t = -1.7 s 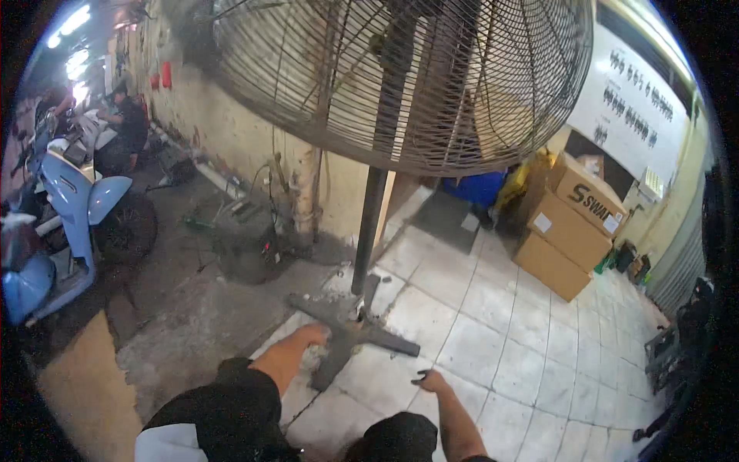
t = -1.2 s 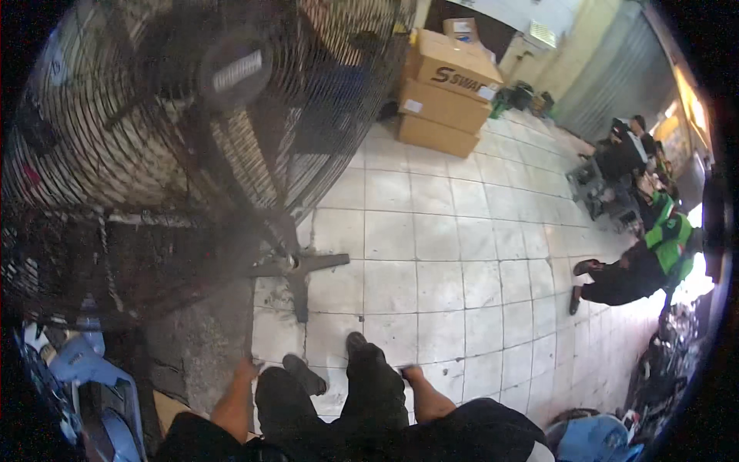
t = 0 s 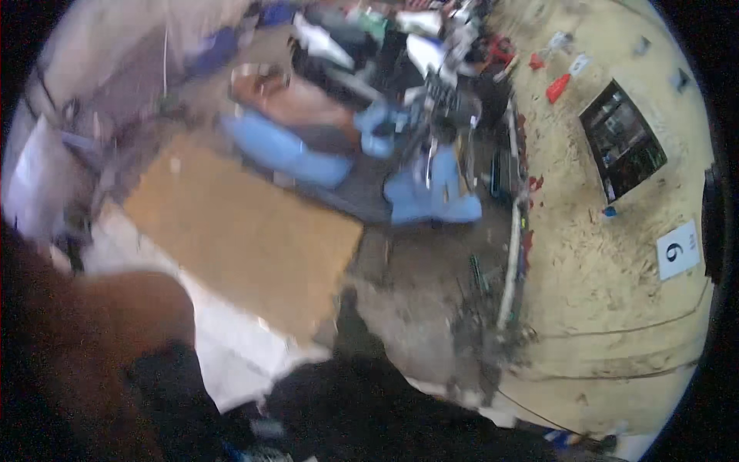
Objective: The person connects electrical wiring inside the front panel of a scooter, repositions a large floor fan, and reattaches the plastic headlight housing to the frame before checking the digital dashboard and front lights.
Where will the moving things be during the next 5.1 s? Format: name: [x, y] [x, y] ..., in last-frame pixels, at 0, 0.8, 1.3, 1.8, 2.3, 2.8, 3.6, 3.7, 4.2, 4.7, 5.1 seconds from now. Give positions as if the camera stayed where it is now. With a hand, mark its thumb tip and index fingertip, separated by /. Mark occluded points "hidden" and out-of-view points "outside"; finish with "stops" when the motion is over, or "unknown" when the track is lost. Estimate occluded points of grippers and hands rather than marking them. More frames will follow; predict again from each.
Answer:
light blue handlebar cover with dashboard display: [376, 127] [376, 127] [394, 136] [389, 125] [389, 107] [400, 91] hidden hidden hidden [434, 110] [442, 108]
left hand: [281, 391]/[236, 360] outside [346, 152]/[350, 148] [345, 137]/[348, 146] [375, 102]/[380, 116] [396, 79]/[407, 94] unknown
right hand: [397, 382]/[396, 380] [412, 274]/[412, 277] [356, 176]/[373, 164] [370, 136]/[379, 141] [399, 130]/[404, 138] [380, 111]/[403, 124] [438, 128]/[446, 122] [433, 128]/[441, 125] [436, 128]/[443, 127] [450, 136]/[454, 138] [464, 124]/[466, 141]

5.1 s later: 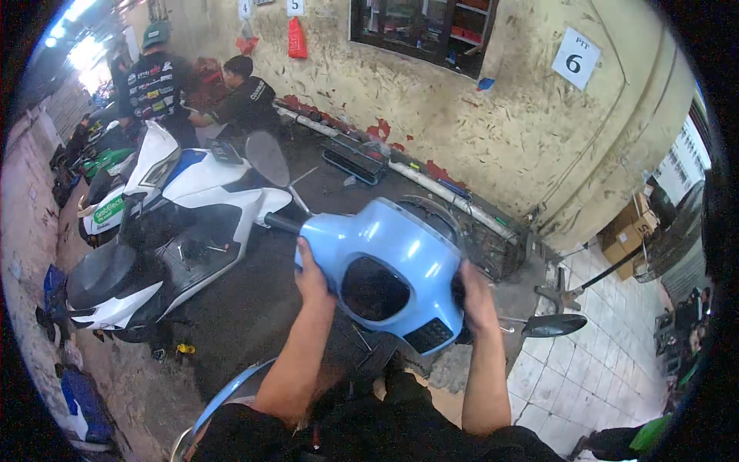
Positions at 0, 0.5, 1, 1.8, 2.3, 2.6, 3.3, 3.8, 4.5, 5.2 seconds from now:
light blue handlebar cover with dashboard display: [385, 273] [397, 263] [401, 260] [411, 258] [413, 256] [418, 259] [417, 258] [417, 254] [418, 254] [404, 253]
left hand: [300, 240]/[310, 247] [344, 259]/[323, 257] [346, 260]/[319, 254] [356, 263]/[329, 245] [376, 260]/[360, 226] [369, 253]/[362, 226] [359, 256]/[337, 252] [357, 244]/[357, 241] [340, 246]/[352, 237] [339, 238]/[344, 238]
right hand: [455, 264]/[455, 263] [445, 243]/[468, 232] [426, 267]/[469, 221] [438, 279]/[471, 237] [398, 289]/[403, 273] [352, 320]/[362, 312] [332, 208]/[336, 214] [332, 172]/[337, 170] [341, 237]/[354, 200] [341, 198]/[350, 191]

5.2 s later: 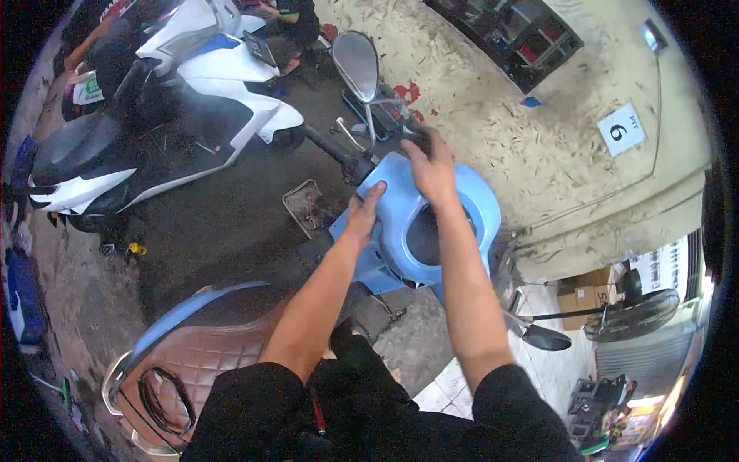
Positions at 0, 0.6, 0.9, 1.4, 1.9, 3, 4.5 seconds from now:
left hand: [380, 185]/[375, 186] [400, 199]/[383, 188] [395, 198]/[374, 188] [397, 200]/[378, 190] [389, 197]/[372, 187] [322, 163]/[345, 132] [331, 170]/[351, 148]
right hand: [410, 147]/[415, 144] [409, 274]/[414, 269] [410, 269]/[417, 264] [403, 333]/[411, 323] [456, 338]/[485, 320] [462, 331]/[484, 314] [464, 339]/[483, 319]

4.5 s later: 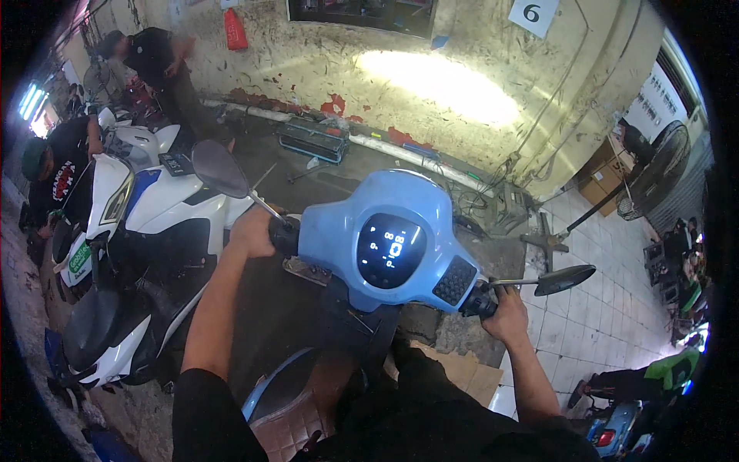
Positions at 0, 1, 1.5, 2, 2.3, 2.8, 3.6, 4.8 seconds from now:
right hand: [487, 312]/[496, 283] [472, 322]/[493, 286] [460, 317]/[488, 292] [462, 317]/[487, 295] [462, 316]/[487, 295] [460, 316]/[486, 294] [475, 314]/[495, 277] [483, 312]/[493, 282]

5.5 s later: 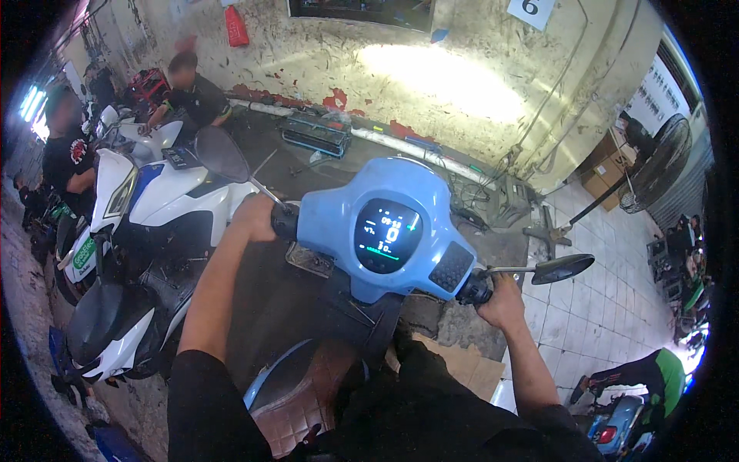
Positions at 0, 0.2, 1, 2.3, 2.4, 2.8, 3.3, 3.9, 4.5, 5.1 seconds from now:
light blue handlebar cover with dashboard display: [387, 231] [387, 231] [387, 231] [387, 231] [387, 231] [388, 223] [396, 218] [421, 201] [410, 182] [403, 181]
left hand: [275, 229]/[284, 200] [272, 231]/[280, 202] [419, 286]/[416, 277] [401, 273]/[400, 265] [394, 270]/[379, 268] [344, 245]/[350, 231] [338, 208]/[330, 211] [352, 200]/[332, 206] [263, 444]/[246, 452] outside/[241, 457]
right hand: [482, 301]/[492, 274] [482, 301]/[492, 275] [467, 300]/[479, 273] [398, 268]/[394, 241] [377, 271]/[379, 255] [286, 231]/[300, 227] [295, 95]/[291, 111] [335, 154]/[346, 148] [316, 154]/[341, 144] [309, 156]/[339, 148]

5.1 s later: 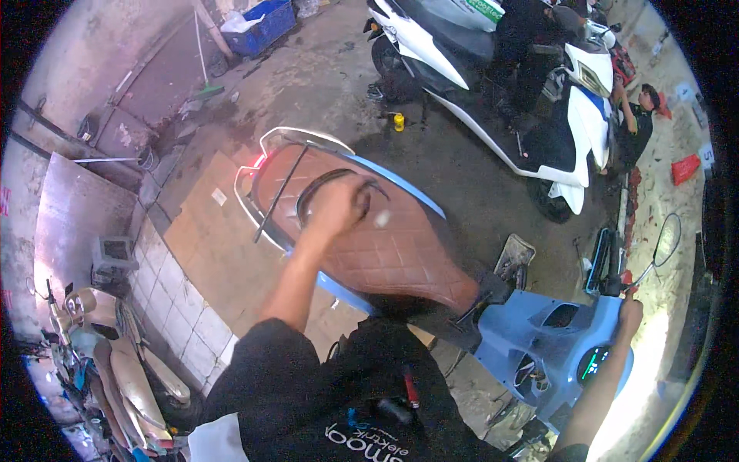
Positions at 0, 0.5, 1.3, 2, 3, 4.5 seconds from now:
black plastic trim ring: [329, 201] [329, 201] [327, 199] [344, 214] stops
thin bent black wire: [374, 188] [415, 241] [396, 250] stops
left hand: [364, 198]/[372, 181] [402, 236]/[392, 207] [325, 218]/[324, 168] [546, 314]/[563, 287] [542, 388]/[536, 382] [521, 381]/[520, 369]
right hand: [632, 284]/[628, 306] [628, 292]/[628, 313] [624, 286]/[626, 300] [416, 450]/[417, 449] [489, 459]/[489, 455] [596, 407]/[596, 399]

